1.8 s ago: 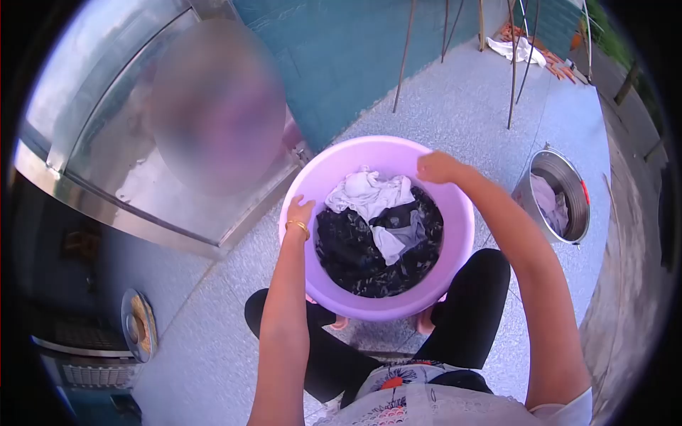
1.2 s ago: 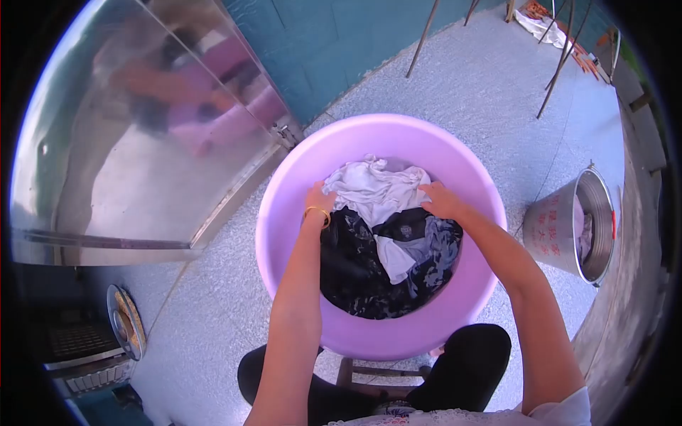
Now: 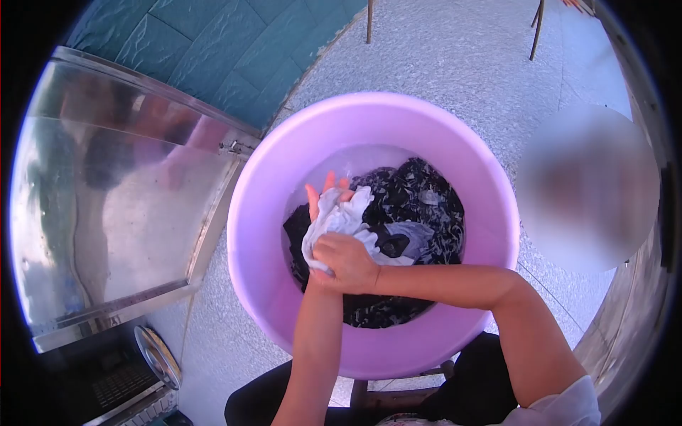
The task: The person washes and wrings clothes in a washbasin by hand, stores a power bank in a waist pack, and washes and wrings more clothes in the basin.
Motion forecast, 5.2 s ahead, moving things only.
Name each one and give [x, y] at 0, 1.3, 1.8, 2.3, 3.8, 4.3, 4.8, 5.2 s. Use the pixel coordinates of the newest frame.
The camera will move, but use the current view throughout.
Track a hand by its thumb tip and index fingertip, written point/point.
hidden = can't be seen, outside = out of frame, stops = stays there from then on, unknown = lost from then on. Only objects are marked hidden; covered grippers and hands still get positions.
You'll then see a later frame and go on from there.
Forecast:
white, grey and black shirt: [354, 229] [363, 219] [380, 223] [376, 213] [355, 211] [378, 237] [387, 298] [347, 303]
left hand: [311, 188]/[337, 181] [318, 198]/[338, 189] [344, 192]/[358, 184] [340, 207]/[336, 192] [296, 202]/[324, 193] [335, 213]/[351, 198] [304, 252]/[297, 218] [356, 287]/[374, 289]
right hand: [317, 270]/[322, 259] [336, 245]/[328, 246] [366, 171]/[371, 170] [389, 176]/[386, 170] [324, 222]/[324, 218] [360, 195]/[368, 190] [347, 259]/[334, 222] outside/[251, 384]

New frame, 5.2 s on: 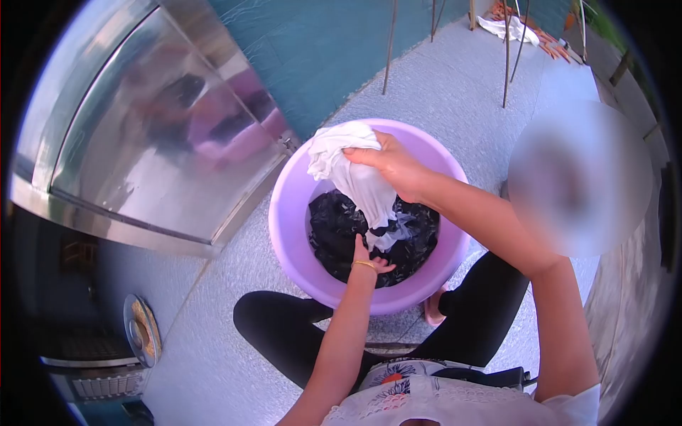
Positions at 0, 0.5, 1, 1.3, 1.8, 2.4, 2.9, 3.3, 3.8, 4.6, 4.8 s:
white, grey and black shirt: [362, 183] [370, 216] [385, 229] [380, 234] [389, 237] [351, 202] [353, 172] [354, 133] [370, 157] [347, 181] [352, 191]
black patterned garment: [384, 243] [384, 243] [384, 243] [384, 243] [384, 243] [384, 243] [384, 243] [384, 243] [377, 222] stops
left hand: [360, 232]/[371, 247] [336, 213]/[339, 200] [365, 241]/[376, 219] [363, 219]/[364, 210] [342, 231]/[355, 228] [315, 167]/[340, 157] [258, 168]/[276, 151] [295, 157]/[306, 151] [372, 223]/[365, 202] [387, 260]/[391, 250] [386, 260]/[390, 250]
right hand: [345, 155]/[336, 147] [404, 210]/[405, 200] [395, 202]/[386, 206] [386, 213]/[378, 207] [342, 244]/[355, 243] [379, 252]/[371, 236] [392, 146]/[395, 132] [371, 107]/[371, 98] [373, 137]/[366, 124] [365, 158]/[369, 151] [385, 192]/[384, 181]

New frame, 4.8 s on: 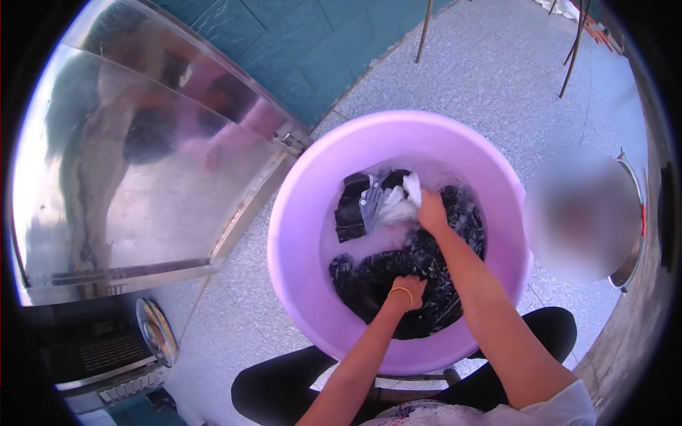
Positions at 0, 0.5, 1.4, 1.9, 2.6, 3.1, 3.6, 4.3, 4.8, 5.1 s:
white, grey and black shirt: [378, 202] [369, 204] [382, 218] [379, 204] [355, 234] [349, 232] [385, 196] [359, 231] [361, 246] [376, 201]
black patterned garment: [410, 275] [433, 270] stops
left hand: [416, 298]/[421, 282] [347, 229]/[362, 224] [353, 217]/[364, 208] [371, 244]/[364, 235] [326, 228]/[345, 216] [344, 206]/[353, 193] [354, 230]/[352, 228] [327, 226]/[354, 221] [355, 234]/[371, 229] [329, 215]/[338, 209]
right hand: [421, 206]/[421, 190] [373, 223]/[376, 207] [391, 183]/[402, 176] [402, 216]/[400, 206] [330, 307]/[331, 283] [354, 217]/[363, 210] [417, 189]/[426, 186] [348, 272]/[347, 259] [356, 229]/[366, 225] [415, 157]/[420, 152]

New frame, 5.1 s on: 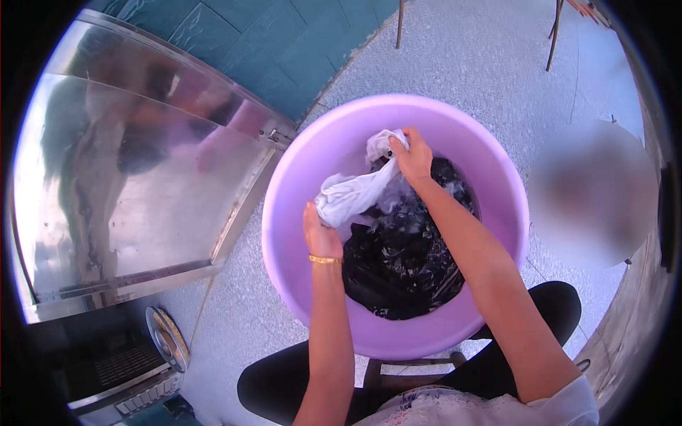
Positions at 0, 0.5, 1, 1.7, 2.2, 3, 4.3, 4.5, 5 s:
white, grey and black shirt: [360, 186] [366, 199] [343, 232] [366, 206] [372, 211] [387, 232] [410, 265] [410, 266] [400, 260]
left hand: [315, 203]/[323, 197] [342, 235]/[342, 228] [325, 259]/[341, 245] [341, 201]/[342, 197] [357, 217]/[355, 197] [383, 240]/[372, 219] [404, 251]/[397, 216] [369, 224]/[376, 216] [365, 298]/[355, 271]
right hand: [396, 139]/[402, 134] [394, 208]/[394, 198] [323, 285]/[316, 263] [373, 180]/[382, 168] [375, 188]/[373, 189] [400, 196]/[386, 196] [427, 263]/[412, 254] [439, 276]/[423, 249] [455, 231]/[452, 230]

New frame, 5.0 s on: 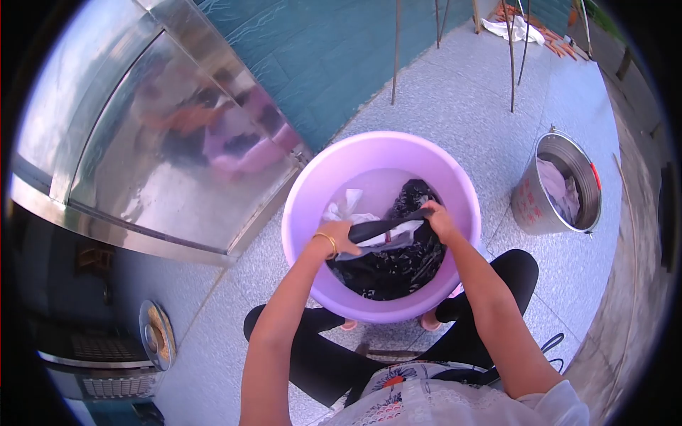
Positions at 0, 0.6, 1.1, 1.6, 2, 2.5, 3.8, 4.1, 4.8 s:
white, grey and black shirt: [382, 229] [346, 177] [292, 92] [369, 192] [367, 201] [366, 199] [333, 120] [374, 193] [379, 240]
left hand: [355, 250]/[349, 233] [290, 155]/[298, 148] [219, 48]/[226, 43] [348, 181]/[339, 182] [361, 207]/[348, 205] [357, 201]/[346, 202] [230, 56]/[247, 61] [339, 137]/[341, 115] [341, 220]/[333, 202]
right hand: [421, 213]/[420, 213] [384, 147]/[387, 137] [324, 8]/[319, 5] [388, 174]/[386, 166] [377, 202]/[379, 186] [380, 199]/[380, 185] [341, 19]/[329, 13] [347, 139]/[342, 133] [573, 328]/[575, 317]

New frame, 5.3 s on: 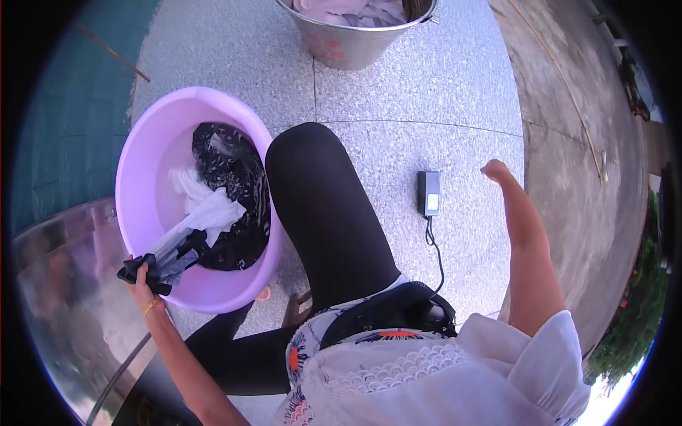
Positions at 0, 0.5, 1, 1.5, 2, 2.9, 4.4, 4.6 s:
white, grey and black shirt: [192, 232] [187, 231] [193, 233] [194, 234] [194, 230] [193, 229] [198, 269] [198, 269]
dark grey power bank: [428, 193] [428, 193] [428, 193] [428, 193] [428, 193] [429, 189] [451, 385] [447, 408]
left hand: [144, 264]/[132, 255] [146, 266]/[134, 256] [147, 265]/[135, 256] [150, 264]/[137, 253] [151, 266]/[138, 256] [153, 267]/[140, 255] [392, 343]/[375, 333] [388, 338]/[374, 332]
right hand: [482, 170]/[486, 169] [419, 115]/[422, 103] [317, 132]/[301, 165] [334, 96]/[332, 110] [417, 149]/[439, 136] [424, 192]/[438, 182] [468, 321]/[463, 316] [464, 347]/[461, 341]

